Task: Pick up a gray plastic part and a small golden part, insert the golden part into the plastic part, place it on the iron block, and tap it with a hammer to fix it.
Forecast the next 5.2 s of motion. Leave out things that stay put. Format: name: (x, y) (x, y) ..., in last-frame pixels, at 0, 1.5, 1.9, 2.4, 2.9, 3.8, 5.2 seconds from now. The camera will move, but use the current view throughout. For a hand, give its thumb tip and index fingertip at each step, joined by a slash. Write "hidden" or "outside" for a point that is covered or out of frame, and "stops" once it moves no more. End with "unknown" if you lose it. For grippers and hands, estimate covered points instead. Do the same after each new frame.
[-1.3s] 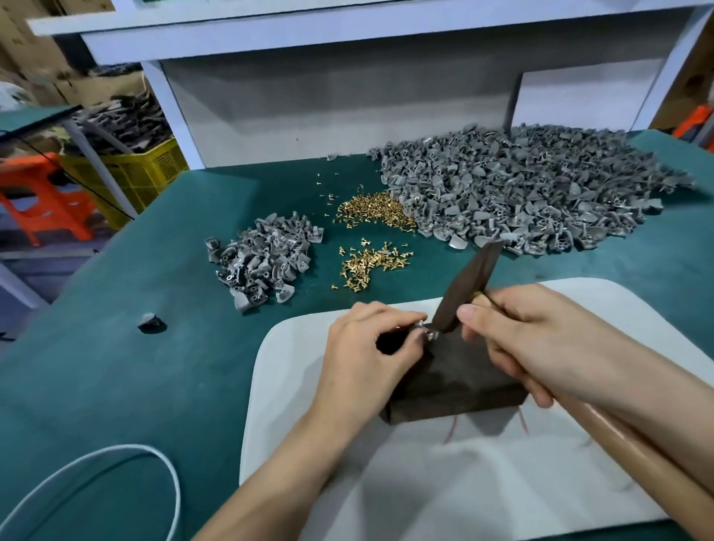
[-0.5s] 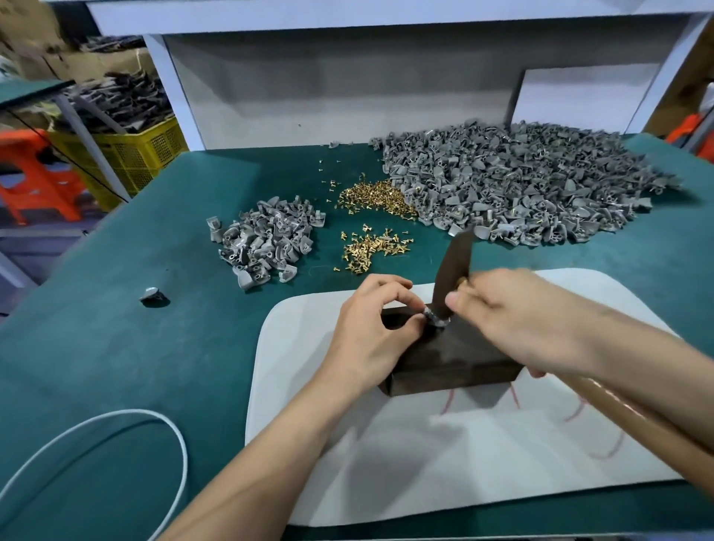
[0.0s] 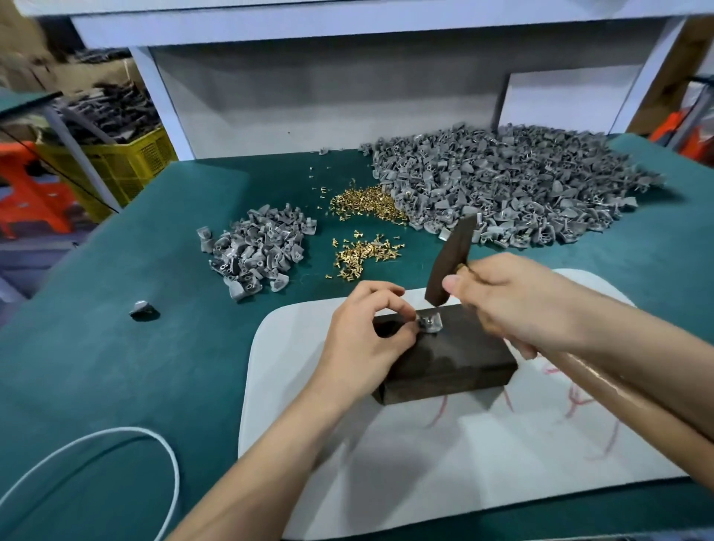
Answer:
hammer with wooden handle: (569, 364) (537, 383) (538, 372) (540, 391) (541, 399) (550, 389) (567, 361)
gray plastic part with golden rivet: (430, 322) (430, 320) (431, 324) (430, 327) (429, 331) (413, 314) (422, 314)
left hand: (414, 326)/(414, 323) (428, 327)/(429, 323) (426, 332)/(429, 323) (427, 331)/(432, 325) (426, 335)/(431, 329) (419, 321)/(424, 307) (419, 310)/(430, 308)
right hand: (442, 271)/(473, 304) (438, 320)/(445, 328) (432, 332)/(439, 336) (430, 331)/(437, 329) (434, 330)/(443, 333) (422, 318)/(430, 329) (435, 284)/(444, 307)

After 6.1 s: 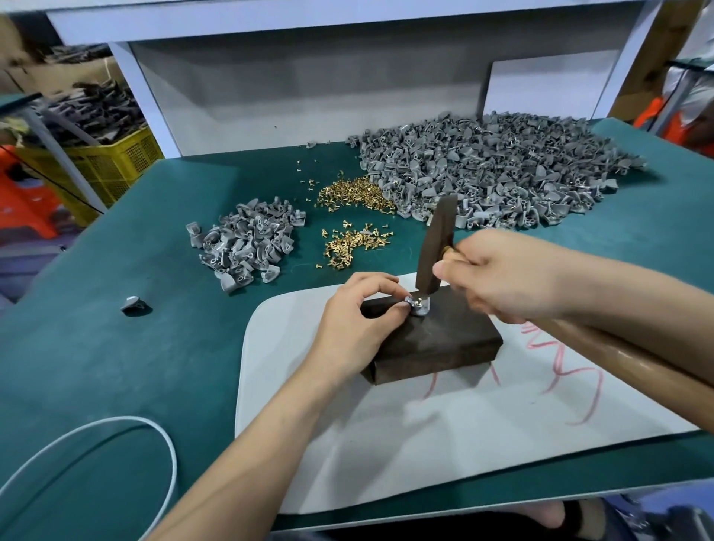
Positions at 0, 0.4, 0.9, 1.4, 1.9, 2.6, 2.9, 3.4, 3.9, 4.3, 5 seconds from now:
hammer with wooden handle: (569, 334) (565, 331) (556, 353) (572, 313) (558, 339) (551, 343) (547, 352) (565, 365) (571, 346) (565, 353) (555, 311)
gray plastic part with golden rivet: (418, 303) (419, 307) (417, 309) (419, 302) (418, 299) (406, 302) (418, 322) (432, 321) (425, 311) (426, 314) (464, 154)
left hand: (406, 305)/(412, 300) (405, 308)/(410, 303) (406, 309)/(408, 306) (407, 308)/(408, 309) (410, 304)/(409, 308) (398, 299)/(398, 295) (399, 308)/(404, 304) (413, 318)/(427, 310) (413, 315)/(415, 310) (411, 318)/(411, 315) (448, 161)/(451, 160)
right hand: (433, 262)/(465, 287) (432, 253)/(471, 272) (425, 277)/(464, 294) (459, 230)/(484, 253) (450, 254)/(473, 279) (433, 258)/(463, 278) (426, 273)/(460, 284) (438, 286)/(482, 295) (433, 266)/(478, 283) (439, 270)/(475, 292) (502, 229)/(512, 245)

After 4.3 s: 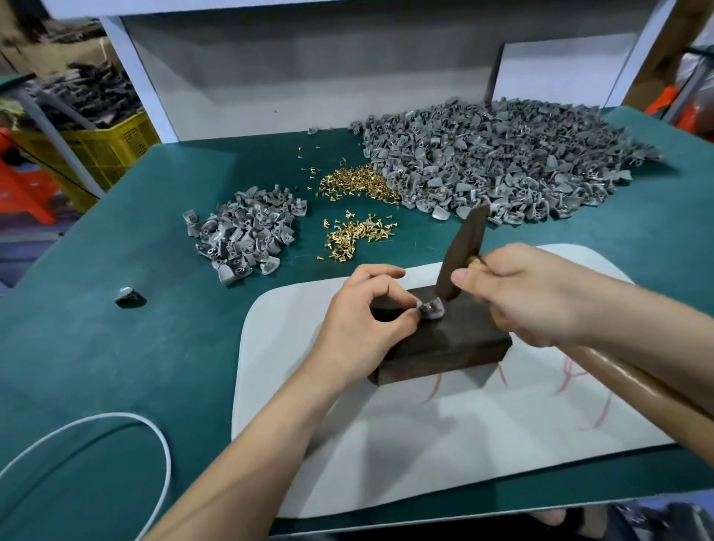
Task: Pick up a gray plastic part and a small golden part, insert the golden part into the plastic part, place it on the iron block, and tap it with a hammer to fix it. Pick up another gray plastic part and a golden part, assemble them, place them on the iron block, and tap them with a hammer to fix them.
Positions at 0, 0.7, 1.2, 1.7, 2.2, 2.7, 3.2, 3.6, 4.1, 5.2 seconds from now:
hammer with wooden handle: (580, 355) (573, 304) (562, 311) (561, 313) (559, 329) (583, 360) stops
gray plastic part with golden rivet: (432, 309) (475, 140) hidden hidden hidden hidden hidden hidden hidden hidden
gray plastic part: hidden hidden hidden hidden (298, 207) (463, 265) (463, 272) (462, 248) (469, 239) (464, 245)
left hand: (416, 313)/(417, 311) (459, 147)/(462, 146) (381, 217)/(389, 220) (293, 213)/(295, 209) (288, 211)/(294, 207) (463, 252)/(468, 249) (461, 256)/(470, 255) (458, 252)/(467, 232) (465, 264)/(478, 213) (460, 243)/(463, 226)
right hand: (447, 264)/(486, 288) (512, 221)/(523, 238) (505, 221)/(514, 239) (502, 222)/(511, 240) (497, 235)/(518, 264) (480, 234)/(481, 238) (467, 257)/(467, 249) (468, 256)/(469, 258) (475, 247)/(479, 245) (468, 250)/(472, 250)

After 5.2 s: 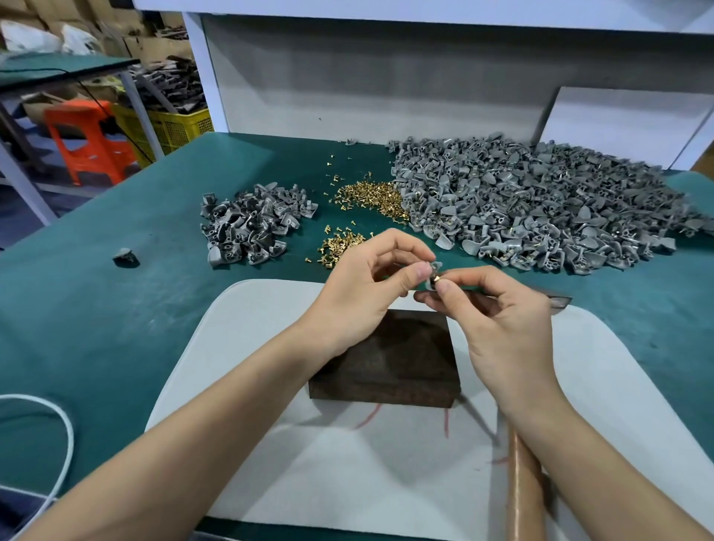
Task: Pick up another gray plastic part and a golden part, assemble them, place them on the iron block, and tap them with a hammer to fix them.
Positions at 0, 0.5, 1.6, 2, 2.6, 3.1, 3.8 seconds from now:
gray plastic part: (433, 274) (442, 274) (446, 274) (447, 277) (445, 280) stops
small golden rivet: (435, 280) (446, 278) (450, 282) (451, 288) stops
left hand: (429, 271)/(434, 254) (441, 292)/(452, 249) (443, 290)/(453, 255) (443, 294)/(456, 257) (442, 299)/(451, 265) stops
right hand: (437, 281)/(437, 281) (447, 281)/(446, 281) (450, 282)/(452, 278) (450, 281)/(455, 283) (447, 285)/(453, 288) stops

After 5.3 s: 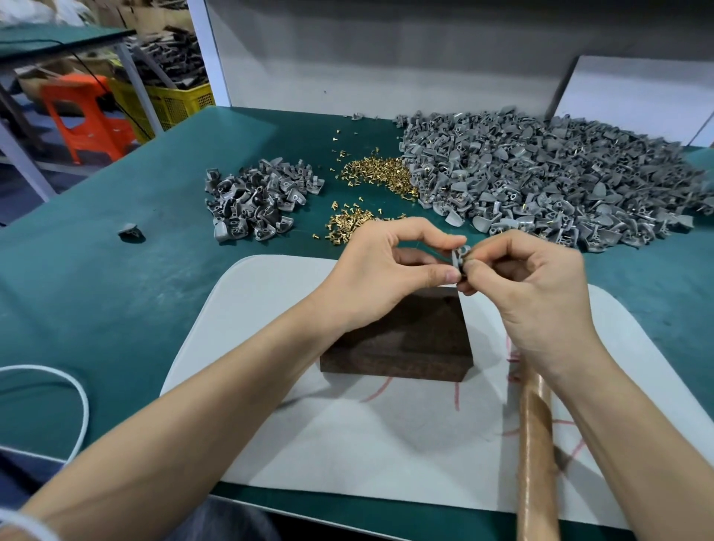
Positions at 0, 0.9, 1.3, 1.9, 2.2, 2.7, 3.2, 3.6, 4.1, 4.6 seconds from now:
hammer with wooden handle: (535, 399) (535, 399) (649, 398) outside (558, 536) outside hidden outside (549, 518) (561, 500)
gray plastic part: (460, 259) (443, 254) (405, 308) (401, 306) (401, 308) (400, 310) (403, 309) (402, 308) (404, 306) (397, 309)
small golden rivet: (463, 267) (448, 254) (406, 303) (403, 303) (403, 303) (404, 304) (404, 305) (403, 305) (405, 302) (398, 305)
left hand: (454, 280)/(461, 249) (447, 266)/(448, 247) (399, 301)/(405, 292) (385, 304)/(390, 300) (384, 305)/(392, 299) (384, 303)/(392, 296) (383, 304)/(392, 302) (385, 305)/(393, 302) (389, 304)/(392, 308) (383, 304)/(386, 304)
right hand: (462, 265)/(466, 267) (534, 244)/(561, 281) (525, 304)/(528, 310) (434, 264)/(442, 308) (439, 257)/(448, 312) (433, 267)/(460, 321) (439, 254)/(450, 301) (444, 249)/(455, 308) (459, 248)/(462, 297) (467, 257)/(473, 302)

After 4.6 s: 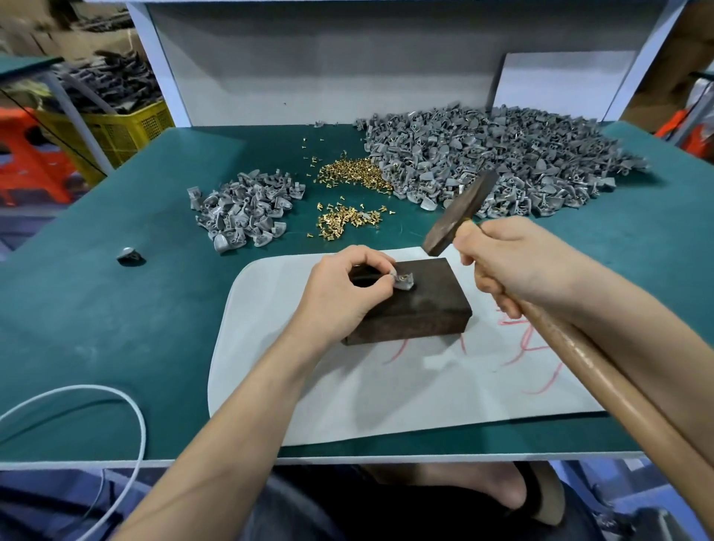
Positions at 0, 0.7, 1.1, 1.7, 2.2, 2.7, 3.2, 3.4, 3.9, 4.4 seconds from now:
hammer with wooden handle: (563, 340) (527, 397) stops
gray plastic part: (403, 281) (395, 270) (401, 267) stops
left hand: (389, 280)/(393, 278) (389, 268)/(395, 262) (401, 281)/(395, 264) (402, 282)/(394, 263) (405, 285)/(397, 266) stops
right hand: (455, 227)/(466, 262) (400, 273)/(400, 275) (403, 270)/(398, 274) (406, 275)/(406, 275) (412, 279)/(415, 282) (411, 281)/(419, 285) (409, 280)/(415, 283) stops

